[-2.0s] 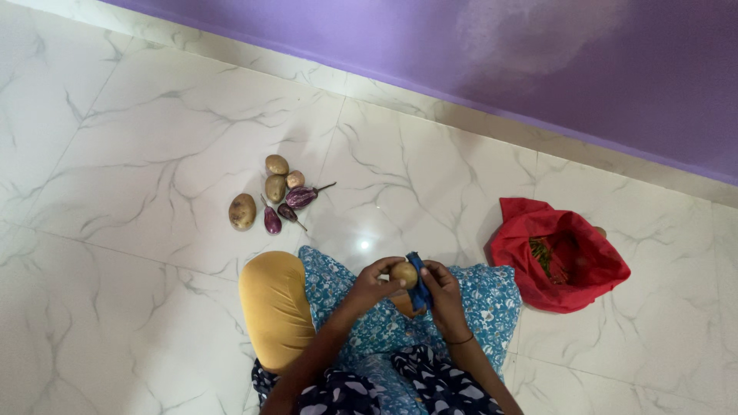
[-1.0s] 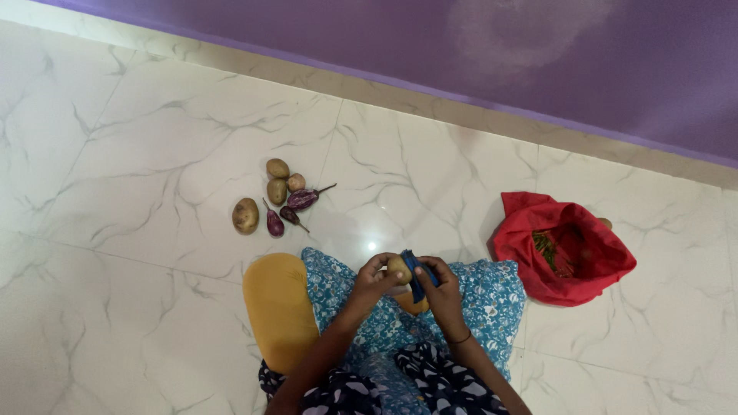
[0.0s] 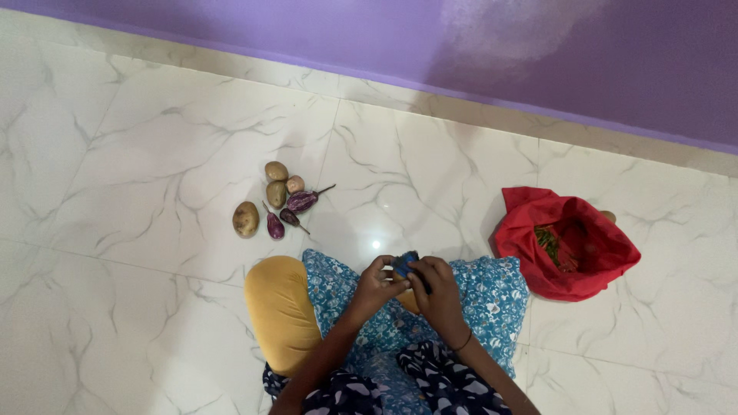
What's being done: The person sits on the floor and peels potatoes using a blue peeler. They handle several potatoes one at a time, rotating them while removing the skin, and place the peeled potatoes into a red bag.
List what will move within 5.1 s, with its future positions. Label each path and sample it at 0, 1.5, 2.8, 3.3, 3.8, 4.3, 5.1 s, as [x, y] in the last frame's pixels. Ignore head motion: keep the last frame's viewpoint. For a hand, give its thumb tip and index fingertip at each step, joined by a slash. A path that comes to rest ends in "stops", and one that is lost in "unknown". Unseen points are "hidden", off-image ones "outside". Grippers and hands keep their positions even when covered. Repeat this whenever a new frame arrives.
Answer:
small brown potato: [399, 274] [394, 269] [400, 285] [393, 271] [397, 273] [393, 269] [384, 265]
small blue cloth: [406, 264] [411, 266] [414, 270] [412, 279] [412, 275] [409, 271] [395, 267]
left hand: [408, 281]/[400, 262] [402, 276]/[396, 267] [391, 278]/[408, 276] [389, 270]/[396, 256] [391, 274]/[397, 260] [390, 273]/[391, 256] [378, 266]/[389, 255]

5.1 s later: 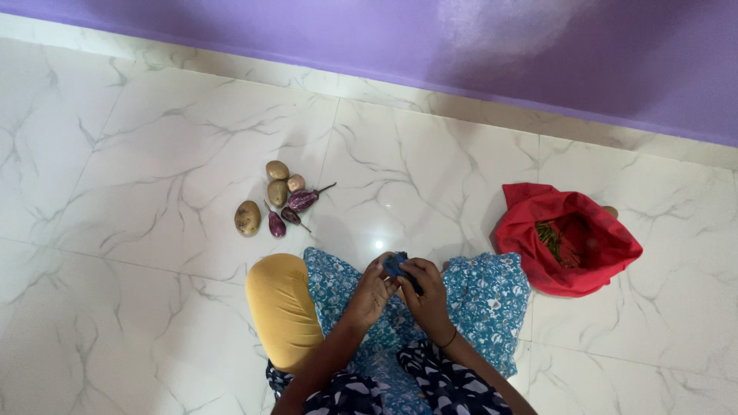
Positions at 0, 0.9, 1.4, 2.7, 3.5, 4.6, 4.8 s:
small brown potato: [386, 264] [387, 269] [402, 277] [395, 278] [398, 277] [403, 283] [395, 281]
small blue cloth: [397, 265] [402, 267] [413, 266] [403, 267] [412, 270] [412, 266] [404, 272]
left hand: [380, 264]/[391, 254] [380, 267]/[385, 264] [394, 279]/[398, 260] [401, 283]/[403, 267] [400, 286]/[398, 260] [408, 293]/[407, 269] [405, 288]/[405, 269]
right hand: [400, 278]/[402, 264] [403, 277]/[405, 264] [415, 270]/[412, 259] [405, 279]/[408, 266] [412, 268]/[408, 261] [414, 271]/[412, 260] [411, 282]/[412, 268]

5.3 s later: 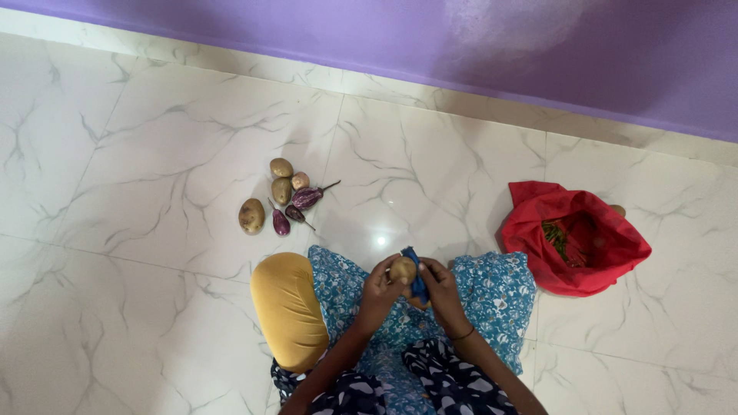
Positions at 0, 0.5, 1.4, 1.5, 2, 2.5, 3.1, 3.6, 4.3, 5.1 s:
left hand: [407, 279]/[401, 256] [418, 292]/[410, 268] [403, 275]/[397, 256] [403, 274]/[397, 256] [391, 269]/[403, 262] [389, 270]/[398, 254] [394, 273]/[403, 258] [395, 275]/[403, 260] stops
right hand: [421, 265]/[411, 261] [415, 268]/[411, 260] [420, 266]/[414, 258] [418, 267]/[414, 259] [413, 272]/[414, 261] [407, 275]/[411, 261] [407, 277]/[410, 264] [411, 274]/[412, 263] [418, 268]/[415, 256] [412, 275]/[414, 262]

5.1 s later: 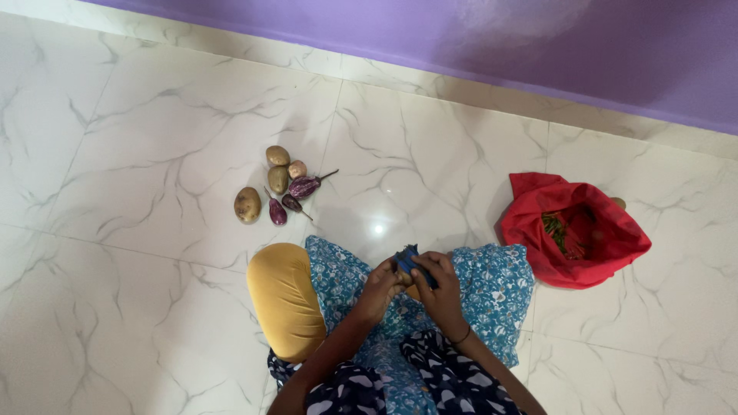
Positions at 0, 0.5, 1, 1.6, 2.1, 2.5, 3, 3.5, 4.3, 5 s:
small brown potato: [404, 274] [405, 274] [407, 275] [405, 274] [403, 273] [406, 263] [405, 263] [405, 269] [398, 266] [401, 251]
small blue cloth: [409, 262] [413, 260] [414, 261] [413, 260] [410, 260] [415, 257] [412, 257] [412, 264] [404, 261] [411, 246]
left hand: [399, 270]/[407, 259] [398, 277]/[405, 258] [400, 279]/[407, 259] [400, 276]/[407, 257] [399, 275]/[406, 256] [403, 263]/[406, 248] [406, 257]/[410, 249] [410, 256]/[411, 257] [404, 267]/[404, 261] [404, 259]/[400, 239]
right hand: [413, 271]/[415, 258] [416, 267]/[415, 256] [416, 269]/[416, 257] [414, 270]/[415, 257] [411, 270]/[413, 257] [418, 254]/[415, 247] [414, 262]/[414, 253] [410, 266]/[411, 255] [411, 268]/[410, 258] [413, 248]/[413, 240]

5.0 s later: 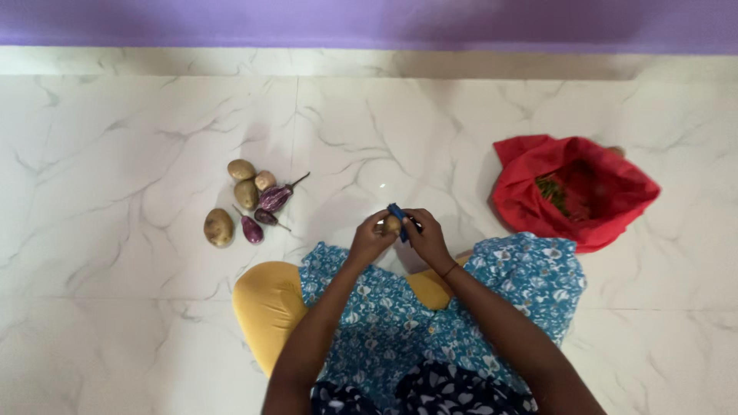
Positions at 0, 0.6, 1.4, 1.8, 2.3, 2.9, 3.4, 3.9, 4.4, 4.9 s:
small brown potato: [392, 225] [385, 224] [375, 224] [372, 225] [376, 230] [376, 234] [384, 241] [385, 240] [377, 234] hidden
small blue cloth: [401, 218] [390, 212] [378, 212] [376, 213] [378, 216] [380, 224] [387, 232] [391, 235] [374, 228] [368, 224]
left hand: [397, 232]/[389, 211] [388, 233]/[380, 212] [381, 229]/[376, 210] [381, 232]/[374, 213] [381, 234]/[376, 216] [384, 238]/[376, 223] [387, 239]/[383, 226] [393, 241]/[383, 224] [383, 233]/[382, 226] [377, 232]/[377, 222]
right hand: [404, 220]/[402, 211] [398, 217]/[394, 207] [389, 228]/[384, 214] [388, 228]/[382, 215] [390, 224]/[384, 211] [389, 232]/[383, 220] [390, 234]/[386, 224] [394, 234]/[389, 226] [385, 235]/[380, 224] [381, 234]/[374, 224]

